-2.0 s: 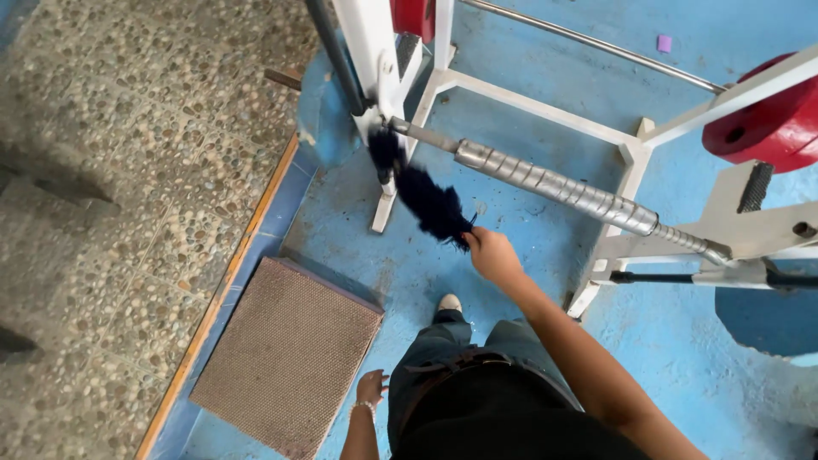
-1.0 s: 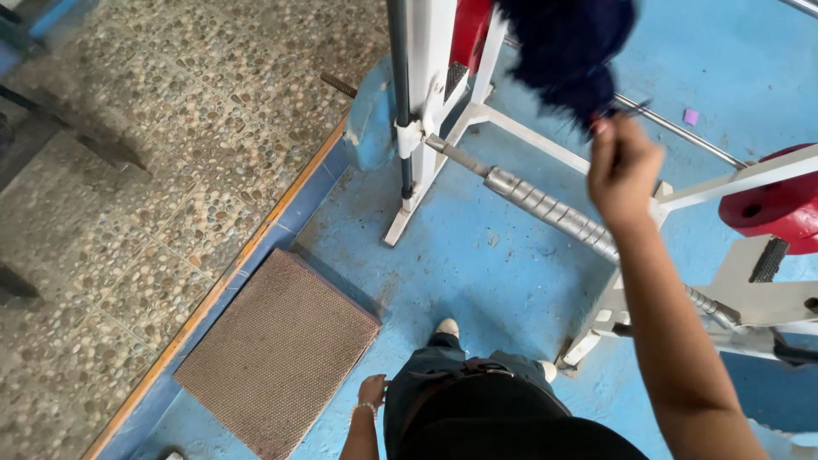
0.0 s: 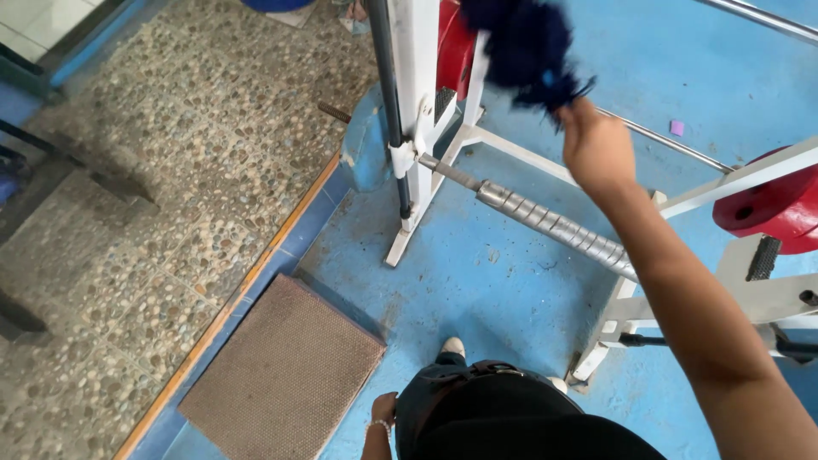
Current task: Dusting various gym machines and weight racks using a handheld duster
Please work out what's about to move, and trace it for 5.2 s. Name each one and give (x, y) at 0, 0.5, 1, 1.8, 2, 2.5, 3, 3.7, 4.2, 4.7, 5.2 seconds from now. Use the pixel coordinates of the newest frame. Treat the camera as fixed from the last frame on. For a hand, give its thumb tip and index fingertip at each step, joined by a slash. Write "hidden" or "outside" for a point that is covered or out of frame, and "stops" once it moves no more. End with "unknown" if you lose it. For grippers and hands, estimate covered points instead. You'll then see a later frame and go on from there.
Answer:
navy blue fluffy duster: (524, 45) outside (619, 120) (698, 226) (680, 320) (739, 293) (777, 276) (763, 254) (790, 283) (725, 284) (781, 302)
left hand: (406, 402)/(405, 396) (395, 379)/(401, 385) (402, 380)/(406, 385) (407, 388)/(404, 387) (403, 366)/(405, 374) (434, 333)/(435, 331) (440, 376)/(438, 388) (468, 349)/(472, 349) (469, 348)/(470, 349) (468, 351)/(470, 351) (474, 345)/(475, 346)
right hand: (578, 107)/(576, 103) (563, 33)/(568, 54) outside (687, 282)/(669, 306) (670, 366)/(657, 379) (726, 343)/(714, 351) (745, 301)/(743, 308) (748, 300)/(750, 314) (756, 323)/(742, 328) (738, 336)/(730, 341) (748, 347)/(727, 347)

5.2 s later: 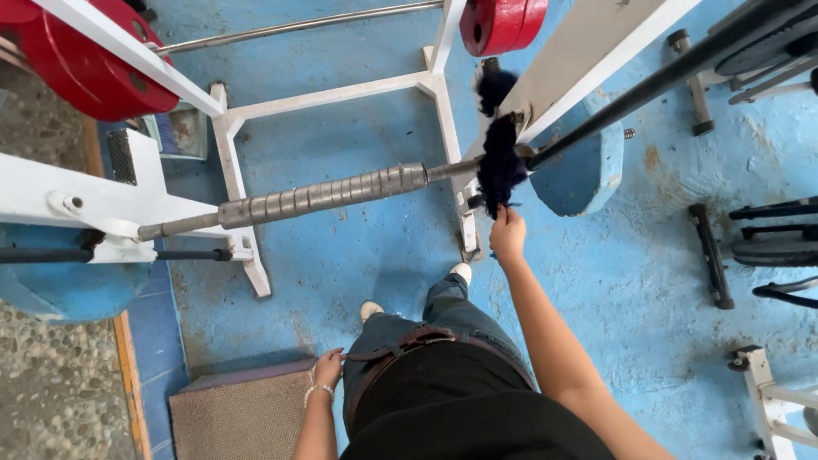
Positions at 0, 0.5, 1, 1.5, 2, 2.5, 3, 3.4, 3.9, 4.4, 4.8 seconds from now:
navy blue fluffy duster: (500, 149) (527, 184) (586, 150) (545, 195) (679, 235) (716, 153) (718, 65) outside outside outside outside
left hand: (338, 353)/(345, 347) (363, 322)/(370, 320) (392, 301)/(396, 298) (362, 315)/(367, 311) (466, 225)/(462, 220) (561, 221)/(560, 210) (578, 150)/(565, 148) (626, 102)/(606, 98) (753, 74)/(731, 80) outside outside
right hand: (501, 205)/(493, 213) (557, 238)/(560, 258) (634, 254)/(633, 261) (597, 263)/(608, 272) outside/(806, 281) outside/(807, 186) outside/(800, 80) outside outside outside outside

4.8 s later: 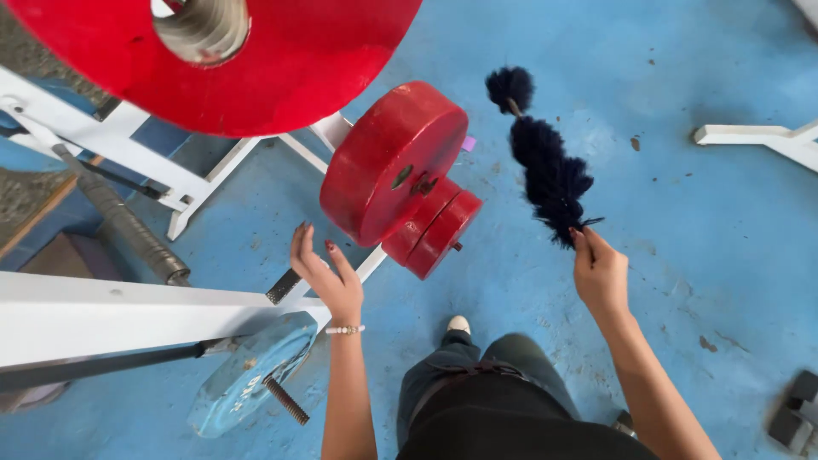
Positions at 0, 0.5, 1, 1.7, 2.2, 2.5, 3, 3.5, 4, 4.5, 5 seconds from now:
navy blue fluffy duster: (543, 164) (551, 148) (547, 175) (489, 211) (463, 220) (437, 240) (471, 235) (523, 205) (533, 227) (563, 185) (511, 169)
left hand: (328, 247)/(309, 229) (376, 122)/(356, 102) (369, 131)/(349, 125) (374, 130)/(355, 117) (377, 130)/(355, 120) (373, 134)/(352, 122) (373, 136)/(351, 123) (376, 141)/(354, 123) (392, 123)/(371, 115) (399, 114)/(378, 104) (395, 112)/(376, 105)
right hand: (576, 240)/(572, 231) (597, 196)/(594, 192) (576, 207)/(572, 219) (535, 232)/(534, 235) (503, 229)/(501, 227) (484, 240)/(484, 242) (530, 238)/(532, 247) (573, 240)/(569, 242) (581, 264)/(577, 262) (603, 213)/(599, 222) (547, 187)/(543, 191)

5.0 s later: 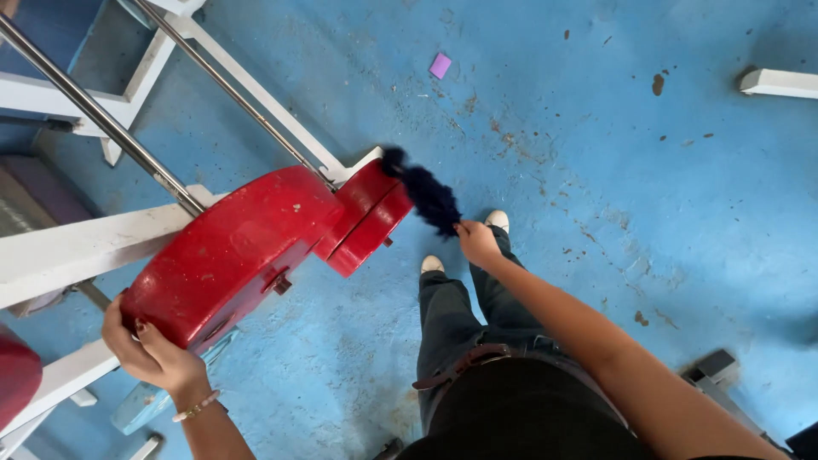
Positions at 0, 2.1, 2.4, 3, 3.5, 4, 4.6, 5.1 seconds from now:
navy blue fluffy duster: (426, 195) outside (134, 62) outside outside outside outside outside
right hand: (461, 230)/(461, 225) outside outside outside outside outside outside outside

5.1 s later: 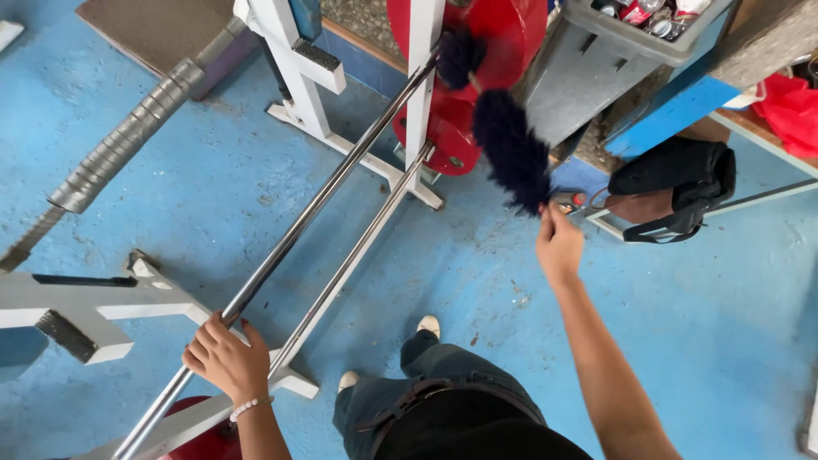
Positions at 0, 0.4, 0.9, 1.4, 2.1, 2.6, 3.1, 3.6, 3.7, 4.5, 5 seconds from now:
navy blue fluffy duster: (502, 132) (500, 78) (452, 36) (443, 82) (472, 141) (438, 121) (442, 115) (458, 128) (460, 143) (505, 162) (534, 167)
left hand: (241, 322)/(218, 315) (232, 324)/(221, 317) (234, 319)/(216, 309) (233, 308)/(218, 305) (219, 314)/(215, 309) (214, 311)/(213, 305) (224, 305)/(218, 304) (227, 305)/(217, 301) (226, 304)/(216, 299) (218, 308)/(213, 301) (215, 316)/(211, 306)
right hand: (545, 213)/(546, 201) (524, 146)/(523, 162) (435, 95)/(435, 89) (441, 158)/(443, 163) (486, 197)/(487, 206) (436, 166)/(432, 168) (435, 151)/(432, 159) (462, 178)/(461, 182) (469, 195)/(467, 202) (544, 210)/(549, 205) (587, 210)/(590, 212)

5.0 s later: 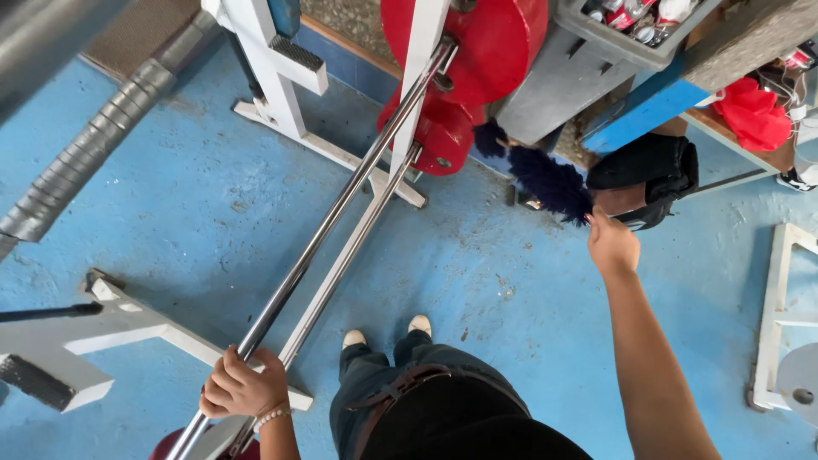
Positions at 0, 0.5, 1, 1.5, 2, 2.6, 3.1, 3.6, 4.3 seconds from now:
navy blue fluffy duster: (539, 176) (622, 114) outside (598, 2) outside outside outside outside outside
right hand: (594, 219)/(595, 220) (614, 197)/(609, 199) (671, 88)/(684, 61) (673, 104)/(680, 74) (700, 92)/(713, 61) outside outside unknown

